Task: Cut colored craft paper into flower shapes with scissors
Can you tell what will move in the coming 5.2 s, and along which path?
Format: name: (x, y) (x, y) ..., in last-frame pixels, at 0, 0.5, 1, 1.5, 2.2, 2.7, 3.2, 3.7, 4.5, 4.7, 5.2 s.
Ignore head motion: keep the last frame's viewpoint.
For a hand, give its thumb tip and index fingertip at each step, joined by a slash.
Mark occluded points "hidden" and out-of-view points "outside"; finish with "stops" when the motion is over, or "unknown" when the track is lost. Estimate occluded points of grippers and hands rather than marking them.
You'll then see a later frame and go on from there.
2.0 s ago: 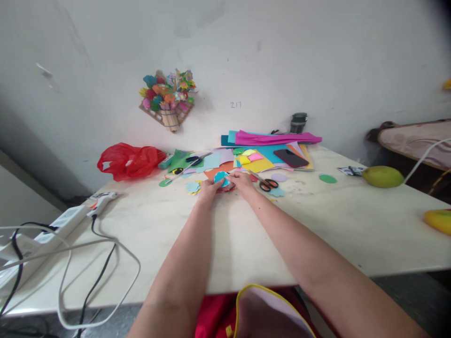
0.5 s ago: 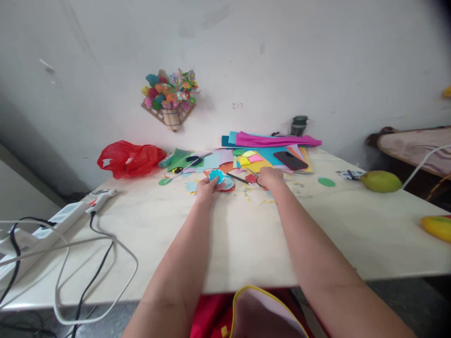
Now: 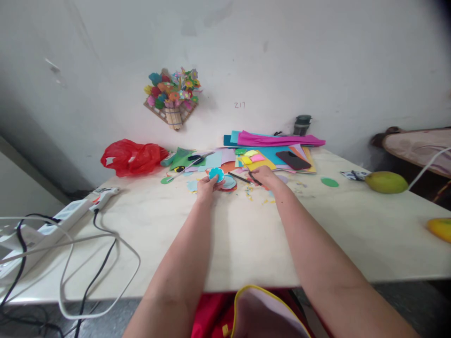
black-handled scissors: (249, 180) (237, 176) (235, 179) (231, 179) stops
right hand: (246, 175)/(247, 178) (233, 179)/(235, 176) (231, 179)/(233, 186) (227, 182)/(233, 187) (225, 181)/(231, 187) (225, 181)/(230, 187) (224, 181)/(230, 188) (225, 181)/(232, 188) (225, 185)/(231, 188) stops

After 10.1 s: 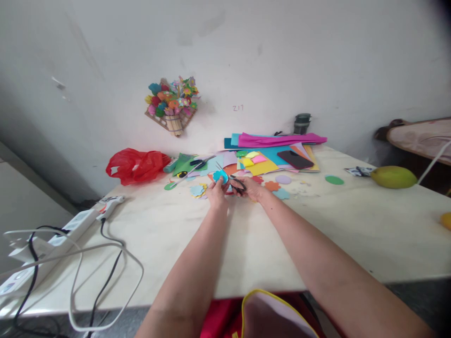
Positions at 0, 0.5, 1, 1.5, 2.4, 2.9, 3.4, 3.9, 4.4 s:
turquoise paper flower cutout: (221, 177) (219, 176) (219, 177) (218, 177) (217, 177) (222, 178) (231, 183) (229, 181) (222, 178)
black-handled scissors: (231, 179) (229, 180) (229, 180) (230, 180) (231, 182) (238, 177) (243, 171) (240, 172) (240, 176)
left hand: (223, 177)/(220, 181) (222, 177)/(219, 181) (221, 177)/(219, 182) (222, 176)/(218, 181) (221, 176)/(217, 179) (226, 178)/(223, 179) (236, 185)/(233, 184) (234, 183)/(231, 182) (226, 178)/(224, 178)
right hand: (228, 184)/(233, 188) (225, 183)/(231, 188) (223, 183)/(231, 188) (223, 184)/(231, 187) (223, 186)/(231, 188) (231, 181)/(235, 179) (235, 179)/(239, 173) (233, 178)/(237, 172) (232, 176)/(236, 179)

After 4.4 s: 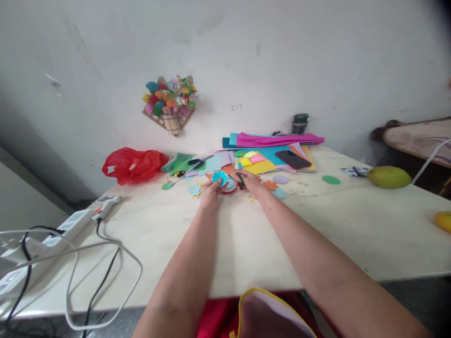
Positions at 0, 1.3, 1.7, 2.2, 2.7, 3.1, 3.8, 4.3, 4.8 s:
turquoise paper flower cutout: (220, 177) (217, 176) (217, 176) (217, 177) (216, 177) (218, 177) (230, 185) (227, 181) (217, 176)
black-handled scissors: (237, 176) (229, 184) (229, 184) (229, 184) (229, 183) (235, 179) (239, 171) (240, 171) (233, 180)
left hand: (224, 177)/(221, 178) (220, 177)/(217, 179) (220, 176)/(218, 178) (220, 176)/(217, 179) (220, 176)/(217, 177) (222, 176)/(219, 177) (235, 186)/(231, 186) (231, 182)/(229, 181) (220, 176)/(217, 177)
right hand: (230, 176)/(234, 178) (221, 184)/(225, 189) (221, 185)/(225, 189) (221, 186)/(227, 189) (221, 185)/(228, 188) (227, 183)/(232, 182) (235, 179)/(236, 173) (232, 178)/(236, 171) (226, 183)/(233, 188)

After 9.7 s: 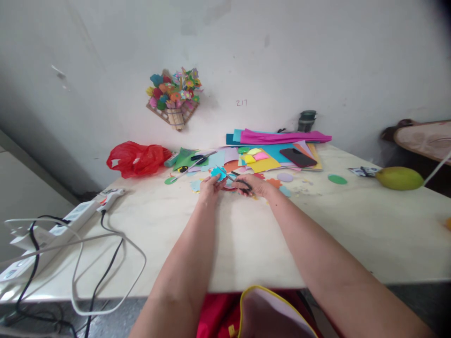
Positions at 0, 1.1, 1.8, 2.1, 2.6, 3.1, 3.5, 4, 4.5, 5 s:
black-handled scissors: (237, 180) (237, 182) (236, 182) (236, 182) (235, 180) (238, 177) (239, 168) (239, 167) (241, 170) (245, 178)
right hand: (231, 187)/(238, 189) (230, 187)/(236, 189) (230, 187)/(236, 188) (229, 189)/(234, 188) (229, 187)/(233, 187) (231, 183)/(237, 185) (228, 173)/(235, 170) (231, 173)/(236, 168) (233, 174)/(237, 172) (238, 182)/(244, 187)

